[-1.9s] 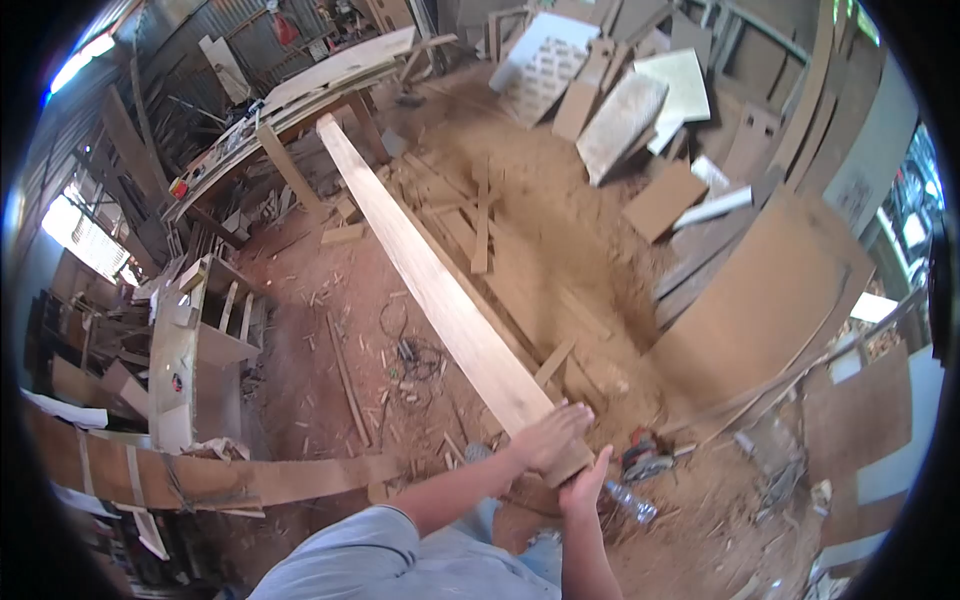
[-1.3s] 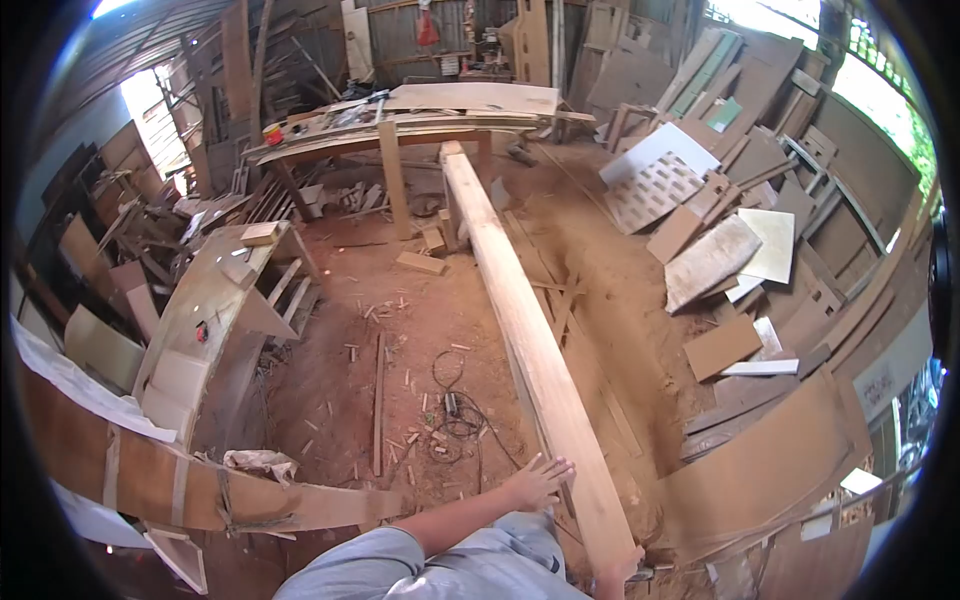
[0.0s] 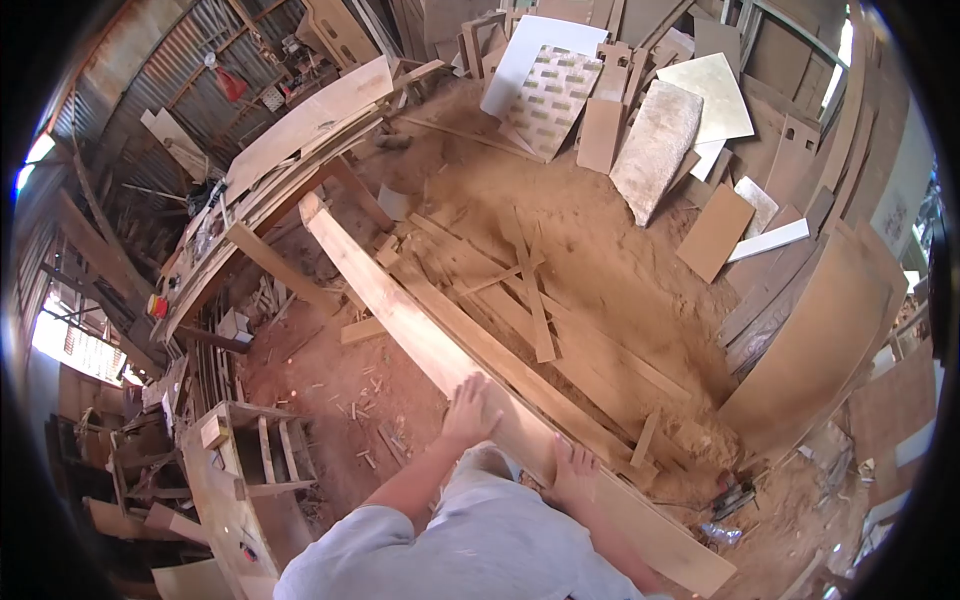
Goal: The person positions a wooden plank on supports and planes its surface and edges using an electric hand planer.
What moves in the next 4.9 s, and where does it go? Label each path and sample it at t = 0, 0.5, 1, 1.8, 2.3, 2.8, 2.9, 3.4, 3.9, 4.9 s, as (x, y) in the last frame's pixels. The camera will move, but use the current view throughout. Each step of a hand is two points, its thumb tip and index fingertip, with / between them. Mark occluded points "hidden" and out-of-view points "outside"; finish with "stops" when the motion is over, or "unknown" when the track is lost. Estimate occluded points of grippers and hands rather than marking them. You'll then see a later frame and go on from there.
smooth pale wooden plank: (473, 390) (437, 333) (485, 315) (576, 365) (590, 375) (555, 372) stops
left hand: (500, 415)/(484, 379) (420, 322)/(430, 329) (451, 278)/(461, 289) (530, 369)/(528, 359) (526, 372)/(526, 365) (524, 370)/(525, 367) (526, 369)/(525, 367) (525, 371)/(522, 371) (529, 397)/(526, 392) (696, 538)/(696, 536)
right hand: (536, 488)/(559, 437) (546, 483)/(565, 419) (522, 405)/(544, 350) (605, 403)/(605, 370) (612, 399)/(614, 380) (607, 413)/(610, 402) (616, 419)/(620, 410) (574, 441)/(590, 433) (554, 503)/(577, 499) (656, 503)/(657, 501)

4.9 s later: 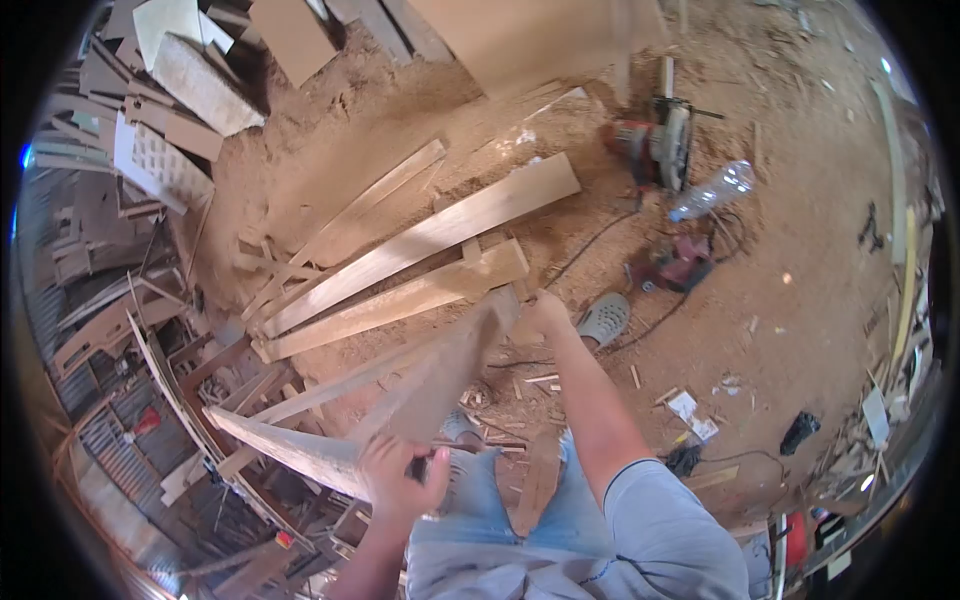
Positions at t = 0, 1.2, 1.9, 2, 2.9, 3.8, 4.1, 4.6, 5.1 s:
thick wooden plank with a knot: (398, 304) (290, 345) (197, 425) (188, 431) (191, 438) (210, 456) (246, 472) (313, 474) (309, 518)
left hand: (443, 452)/(425, 458) (408, 482)/(400, 472) (230, 433)/(235, 424) (227, 423)/(232, 405) (223, 416)/(217, 392) (224, 459)/(231, 437) (265, 469)/(271, 451) (261, 489)/(264, 492) (445, 546)/(402, 518)
right hand: (518, 307)/(529, 294) (236, 398)/(253, 357) (159, 493)/(130, 470) (155, 497)/(127, 475) unknown

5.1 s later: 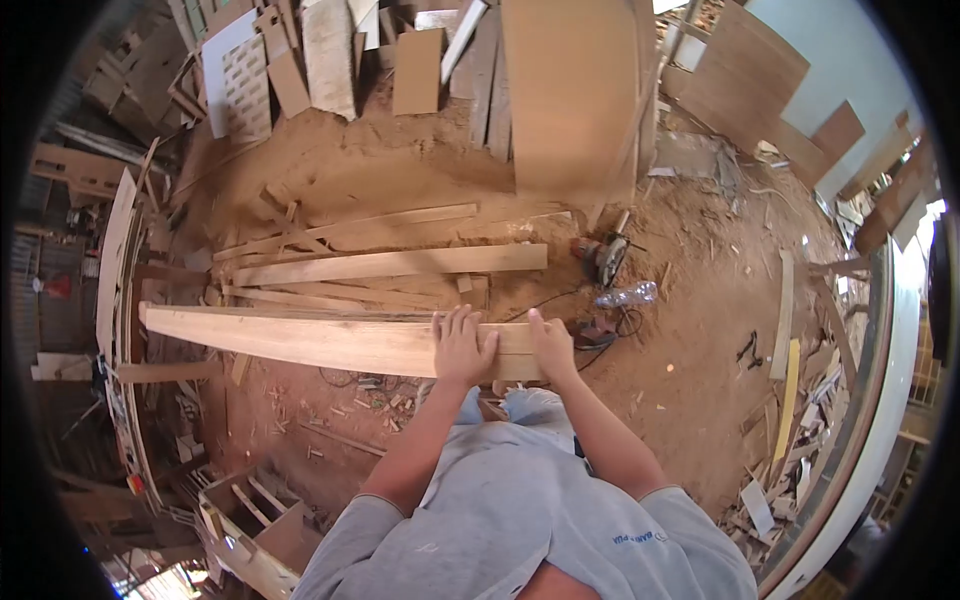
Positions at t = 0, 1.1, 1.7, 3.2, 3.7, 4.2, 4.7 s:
thick wooden plank with a knot: (353, 342) (474, 307) (458, 309) (362, 280) stops
red electric hand planer: (595, 333) (595, 333) (599, 343) (352, 378) (315, 361) (515, 371) (396, 362)
left hand: (495, 333)/(478, 311) (504, 326)/(476, 316) (502, 325)/(472, 316) (476, 396)/(463, 381) (441, 481)/(448, 487) (376, 501)/(380, 518) (314, 470)/(320, 489)
right hand: (533, 312)/(542, 330) (594, 349)/(594, 347) (587, 342)/(592, 334) (335, 372)/(359, 383) (287, 349)/(312, 355) (528, 375)/(546, 376) (393, 364)/(415, 368)

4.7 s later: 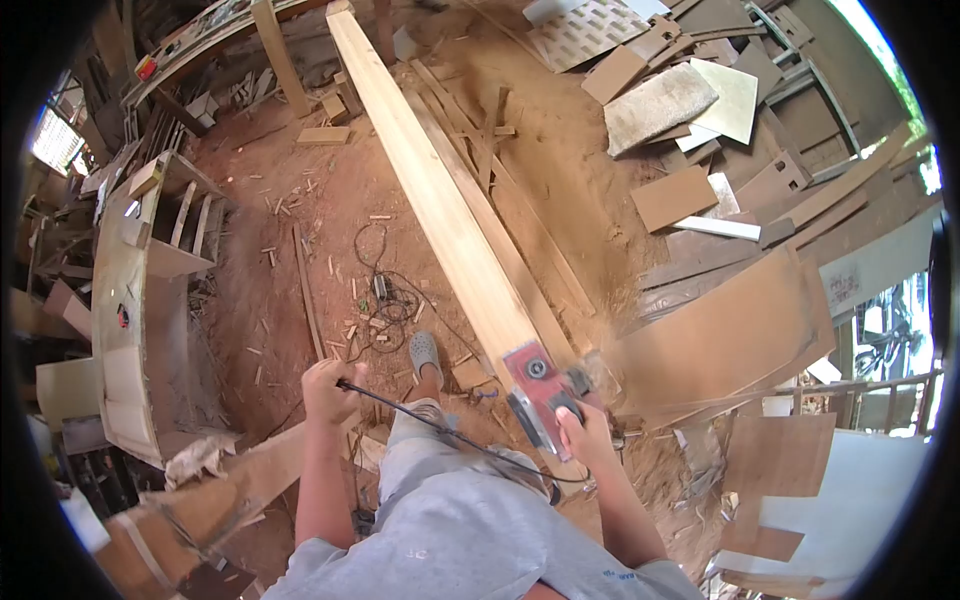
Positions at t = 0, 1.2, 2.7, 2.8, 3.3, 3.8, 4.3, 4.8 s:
red electric hand planer: (543, 397) (509, 334) (372, 101) (387, 122) (432, 186) (367, 75) (331, 18) (335, 23)
left hand: (362, 365)/(343, 383) (244, 319)/(251, 336) (195, 173)/(193, 175) (207, 168)/(204, 169) (233, 187)/(229, 193) (266, 144)/(265, 148) (282, 112)/(278, 118) (256, 94)/(249, 99)
right hand: (559, 409)/(561, 425) (525, 336)/(527, 354) (377, 78)/(382, 95) (396, 100)/(399, 118) (445, 173)/(447, 197) (375, 60)/(376, 75) (332, 4)/(336, 15) (338, 11)/(341, 22)

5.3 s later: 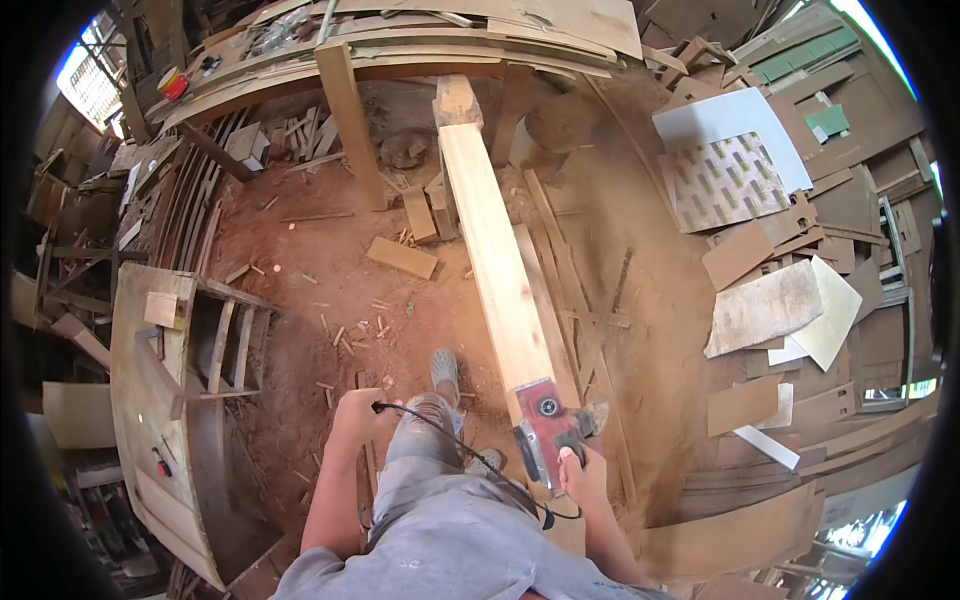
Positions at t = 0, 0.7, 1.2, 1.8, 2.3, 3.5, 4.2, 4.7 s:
red electric hand planer: (549, 435) (455, 139) (461, 170) (510, 297) (452, 125) (528, 330) (458, 120) (475, 200)
left hand: (395, 407)/(380, 409) (382, 309)/(369, 317) (343, 307)/(331, 319) (382, 334)/(369, 341) (377, 285)/(367, 289) (422, 338)/(403, 342) (396, 288)/(381, 289) (382, 309)/(366, 316)
right hand: (564, 447)/(561, 462) (459, 111)/(464, 135) (468, 147)/(472, 171) (527, 306)/(524, 327) (454, 96)/(458, 121) (543, 338)/(543, 360) (461, 87)/(463, 109) (476, 169)/(483, 198)

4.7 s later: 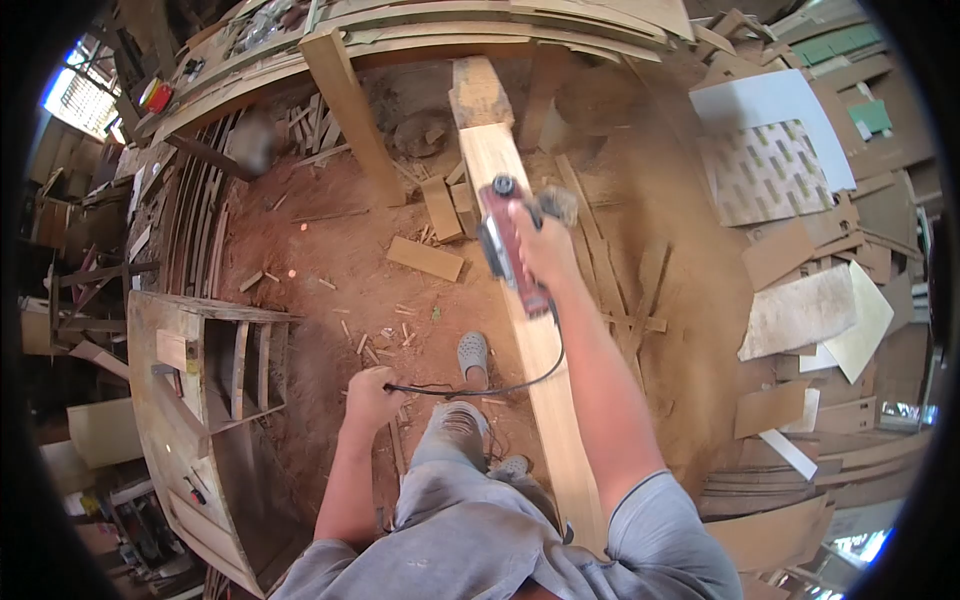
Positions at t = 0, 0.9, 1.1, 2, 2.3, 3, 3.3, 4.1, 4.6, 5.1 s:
red electric hand planer: (513, 244) (548, 378) (515, 271) (511, 273) (574, 486) (584, 469) (531, 292) (586, 540) (597, 593) (572, 450)
left hand: (407, 380)/(390, 389) (445, 420)/(422, 427) (424, 386)/(401, 395) (368, 375)/(344, 397) (451, 485)/(427, 494) (483, 482)/(468, 480) (450, 436)/(435, 439) (517, 562)/(503, 561) outside (506, 553)/(495, 553)
right hand: (514, 208)/(521, 238) (567, 381)/(565, 403) (527, 249)/(528, 278) (517, 244)/(523, 268) (580, 503)/(579, 493) (596, 488)/(593, 489) (540, 261)/(545, 289) (595, 550)/(593, 542) outside (580, 429)/(580, 443)

